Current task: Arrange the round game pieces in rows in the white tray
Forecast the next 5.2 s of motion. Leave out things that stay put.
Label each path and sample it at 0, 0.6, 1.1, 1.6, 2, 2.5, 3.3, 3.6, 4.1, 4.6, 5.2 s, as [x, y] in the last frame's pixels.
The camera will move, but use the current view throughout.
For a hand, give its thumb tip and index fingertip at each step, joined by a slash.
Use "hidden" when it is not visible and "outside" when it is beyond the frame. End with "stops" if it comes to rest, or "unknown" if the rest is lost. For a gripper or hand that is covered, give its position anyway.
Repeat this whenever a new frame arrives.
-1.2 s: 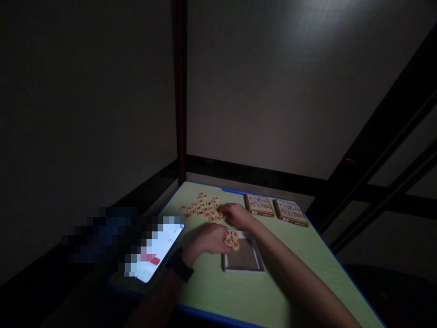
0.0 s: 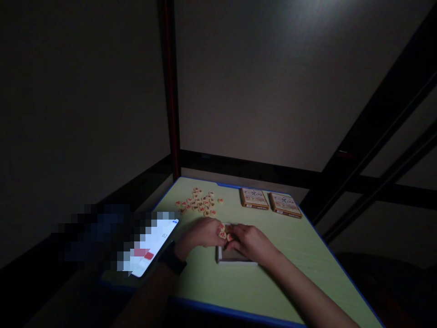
round wooden game piece: hidden hidden hidden hidden hidden [201, 205] hidden hidden hidden hidden [227, 212]
round wooden game piece: hidden hidden hidden hidden hidden hidden hidden hidden [188, 196] [205, 187] [231, 213]
left hand: [225, 245]/[218, 243] [225, 244]/[219, 240] [225, 245]/[219, 241] [218, 240]/[215, 232] [197, 206]/[198, 204] [196, 213]/[203, 213] [201, 214]/[204, 214] [216, 213]/[218, 210] [221, 216]/[224, 218] [211, 202]/[216, 200] [227, 212]/[231, 209]
right hand: [226, 248]/[228, 235] [237, 243]/[231, 240] [236, 242]/[233, 240] [240, 231]/[241, 228] [230, 213]/[221, 211] [219, 214]/[212, 214] [210, 204]/[207, 206] [205, 201]/[202, 201] [192, 201]/[190, 205] [206, 193]/[202, 191] [232, 215]/[227, 209]

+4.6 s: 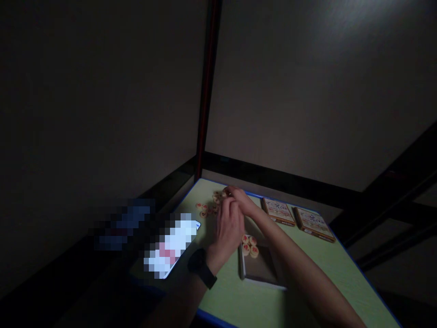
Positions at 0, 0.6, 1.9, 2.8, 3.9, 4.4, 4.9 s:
round wooden game piece: hidden [251, 223] [252, 226] [245, 261] [243, 258] [244, 259] hidden
round wooden game piece: [226, 192] [256, 225] [256, 230] [245, 258] stops
left hand: [236, 210]/[241, 209] [251, 223]/[255, 220] [257, 224]/[252, 228] [239, 222]/[238, 231] [240, 224]/[240, 234] [237, 219]/[236, 228] [211, 208]/[210, 205]
right hand: [227, 199]/[223, 196] [257, 227]/[252, 220] [258, 233]/[254, 226] [248, 265]/[238, 259] [243, 265]/[241, 256] [243, 267]/[242, 256] [259, 232]/[258, 238]

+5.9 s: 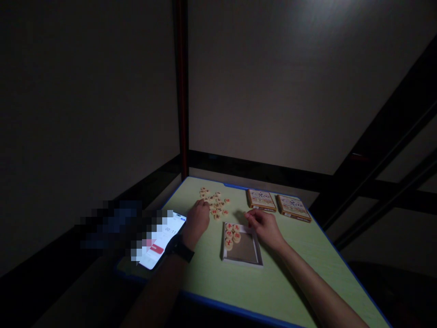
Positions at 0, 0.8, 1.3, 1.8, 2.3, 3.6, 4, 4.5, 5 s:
round wooden game piece: hidden hidden hidden hidden [227, 202] [233, 212] [233, 213] [234, 213] [241, 220]
round wooden game piece: [227, 200] [227, 200] [226, 208] [226, 210] [232, 201] [236, 213] [236, 214] [236, 214] [242, 218]
left hand: [204, 210]/[208, 209] [214, 214]/[219, 215] [213, 213]/[218, 213] [214, 212]/[219, 212] [231, 201]/[232, 203] [235, 211]/[233, 215] [236, 212]/[233, 217] [235, 212]/[232, 218] [233, 203]/[233, 213]
right hand: [246, 214]/[246, 221] [230, 203]/[226, 203] [231, 212]/[223, 209] [229, 215]/[223, 213] [229, 204]/[228, 199] [234, 217]/[236, 209] [236, 218]/[235, 210] [236, 219]/[235, 211] [243, 225]/[244, 220]

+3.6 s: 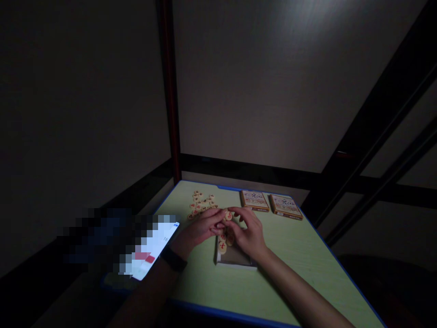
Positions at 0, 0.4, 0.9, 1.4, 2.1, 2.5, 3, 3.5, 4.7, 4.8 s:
round wooden game piece: [225, 215] [225, 216] [226, 216] [233, 222] [231, 252] [231, 250] hidden hidden hidden hidden
round wooden game piece: [228, 216] [228, 217] [228, 217] [234, 220] [231, 250] stops
left hand: [228, 213]/[226, 217] [228, 214]/[226, 219] [227, 215]/[225, 220] [225, 205]/[226, 215] [219, 215]/[218, 222] [219, 217]/[219, 224] [228, 219]/[228, 226] [234, 243]/[234, 248] [236, 239]/[236, 244] [235, 238]/[235, 244]
right hand: [227, 220]/[228, 211] [229, 221]/[228, 213] [228, 222]/[227, 214] [236, 227]/[236, 222] [239, 254]/[229, 249] [237, 252]/[230, 249] [241, 226]/[238, 224] unknown

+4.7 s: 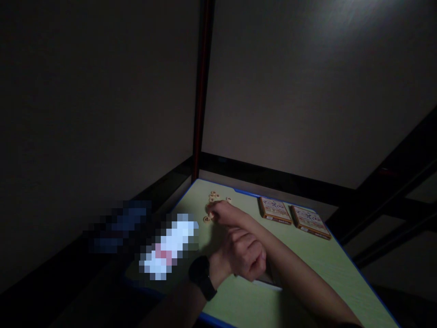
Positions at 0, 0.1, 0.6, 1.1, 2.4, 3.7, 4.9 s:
round wooden game piece: [210, 214] [210, 214] [237, 212] [242, 267] [245, 273] [249, 263] [271, 257]
left hand: [261, 253]/[259, 257] [260, 251]/[258, 258] [249, 233]/[248, 241] [244, 226]/[245, 235] [245, 227]/[245, 235] [246, 227]/[245, 232] [243, 266]/[236, 264]
right hand: [215, 216]/[211, 220] [214, 215]/[210, 219] [239, 217]/[234, 214] [245, 271]/[238, 268] [245, 278]/[242, 275] [247, 268]/[245, 266] [269, 256]/[268, 252]

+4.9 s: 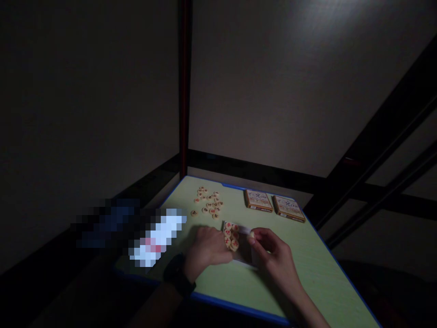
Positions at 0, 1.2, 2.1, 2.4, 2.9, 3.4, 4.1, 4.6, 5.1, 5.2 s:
round wooden game piece: [251, 238] [223, 249] stops
round wooden game piece: hidden hidden hidden hidden [208, 209] [229, 210] [251, 211] [243, 220] stops
round wooden game piece: hidden hidden hidden hidden hidden hidden [236, 208] [240, 218] [241, 222] [241, 223]
left hand: [228, 250]/[223, 250] [215, 244]/[215, 247] [218, 243]/[216, 247] [220, 242]/[217, 251] [214, 237]/[215, 244] [199, 199]/[201, 200] [238, 209]/[241, 207] [243, 228]/[241, 212] [243, 223]/[243, 211] [243, 222]/[243, 212]
right hand: [249, 237]/[250, 236] [220, 254]/[220, 246] [233, 251]/[233, 241] [229, 218]/[223, 218] [210, 212]/[212, 210] [230, 213]/[226, 212] [249, 214]/[245, 208] [241, 224]/[238, 218] stops

